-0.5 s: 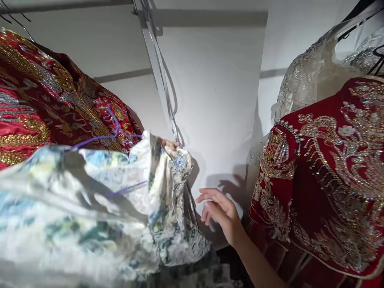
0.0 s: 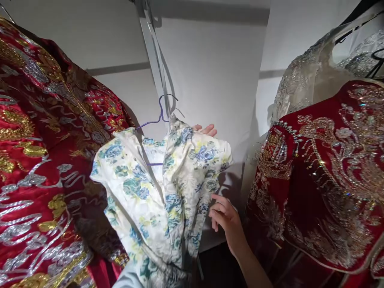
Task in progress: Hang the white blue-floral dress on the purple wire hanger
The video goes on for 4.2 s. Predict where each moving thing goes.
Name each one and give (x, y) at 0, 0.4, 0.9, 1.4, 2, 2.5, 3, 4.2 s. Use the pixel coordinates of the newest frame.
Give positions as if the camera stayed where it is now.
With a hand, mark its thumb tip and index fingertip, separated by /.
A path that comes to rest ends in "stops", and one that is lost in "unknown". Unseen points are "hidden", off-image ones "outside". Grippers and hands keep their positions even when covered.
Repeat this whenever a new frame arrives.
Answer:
white blue-floral dress: hidden (176, 202) (172, 196) (180, 179) (179, 188) (176, 188) (188, 177) (196, 244)
right hand: (211, 208)/(210, 196) (199, 210)/(199, 207) (192, 200)/(199, 213) (181, 203)/(185, 213) (170, 142)/(171, 149) (174, 157)/(180, 162) (181, 193)/(186, 200) (197, 223)/(193, 213)

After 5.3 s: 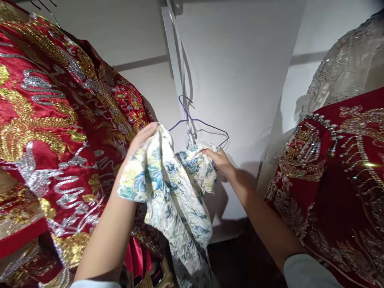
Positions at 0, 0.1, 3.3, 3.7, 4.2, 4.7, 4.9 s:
white blue-floral dress: (174, 200) (179, 193) (205, 195) (189, 185) (186, 187) (189, 185) (196, 179)
purple wire hanger: (192, 130) (192, 130) (205, 118) (187, 128) (194, 121) stops

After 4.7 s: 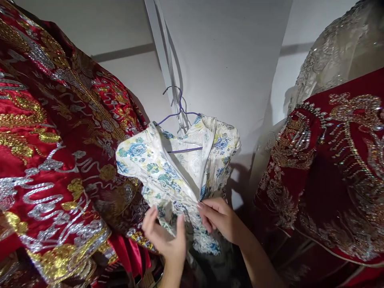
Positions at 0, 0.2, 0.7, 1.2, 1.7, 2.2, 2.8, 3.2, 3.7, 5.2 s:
white blue-floral dress: (183, 182) (190, 176) (186, 172) (188, 181) (193, 171) (193, 171) (188, 175) (195, 174) (192, 172) (210, 218)
left hand: (176, 212)/(148, 209) (200, 210)/(194, 198) (199, 204)/(205, 206) (183, 166)/(186, 156) (175, 118)/(177, 126) (186, 130)/(184, 137) (181, 128)/(180, 137) (178, 124)/(180, 135) (132, 126)/(137, 135) (159, 138)/(151, 120)
right hand: (198, 202)/(207, 225) (196, 207)/(197, 226) (201, 153)/(206, 167) (192, 123)/(192, 131) (194, 143)/(199, 154) (186, 122)/(188, 135) (183, 136)/(186, 144) (188, 139)/(195, 148) (203, 158)/(210, 166) (209, 187)/(212, 196)

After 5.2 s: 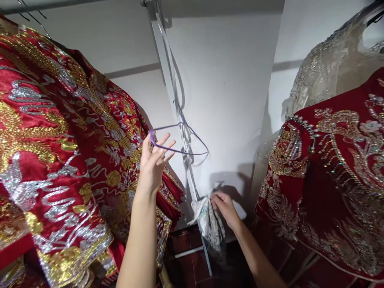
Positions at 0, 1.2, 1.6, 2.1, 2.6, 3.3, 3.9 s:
white blue-floral dress: (210, 226) (198, 248) (220, 235) (201, 227) (181, 209) (200, 187) (206, 178)
purple wire hanger: (178, 138) (187, 138) (187, 138) (187, 138) (190, 135) (196, 129) (190, 121)
left hand: (162, 147)/(155, 131) (198, 199)/(194, 214) (211, 244)/(210, 228) (161, 186)/(159, 197) (181, 121)/(173, 128) (177, 142)/(173, 153) (169, 130)/(163, 141)

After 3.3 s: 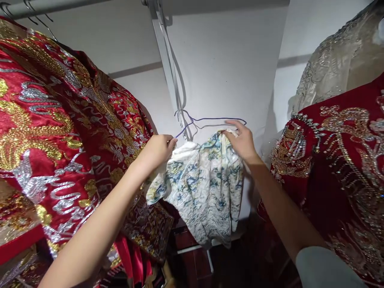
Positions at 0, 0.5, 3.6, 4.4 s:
white blue-floral dress: (201, 186) (207, 177) hidden (191, 192)
purple wire hanger: (198, 128) (192, 120) hidden (176, 138)
left hand: (178, 140)/(174, 151) (170, 129)/(165, 140) unknown
right hand: (222, 131)/(224, 124) (232, 124)/(232, 123) (246, 237)/(206, 234) (208, 213)/(203, 218)

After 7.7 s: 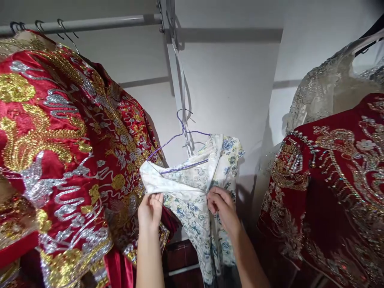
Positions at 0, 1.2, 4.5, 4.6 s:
white blue-floral dress: (199, 200) (196, 238) (147, 216) (123, 218)
purple wire hanger: (183, 146) (183, 146) (125, 154) (121, 165)
right hand: (208, 192)/(210, 200) (202, 210)/(200, 208) (202, 201)/(184, 154) (202, 183)/(192, 149)

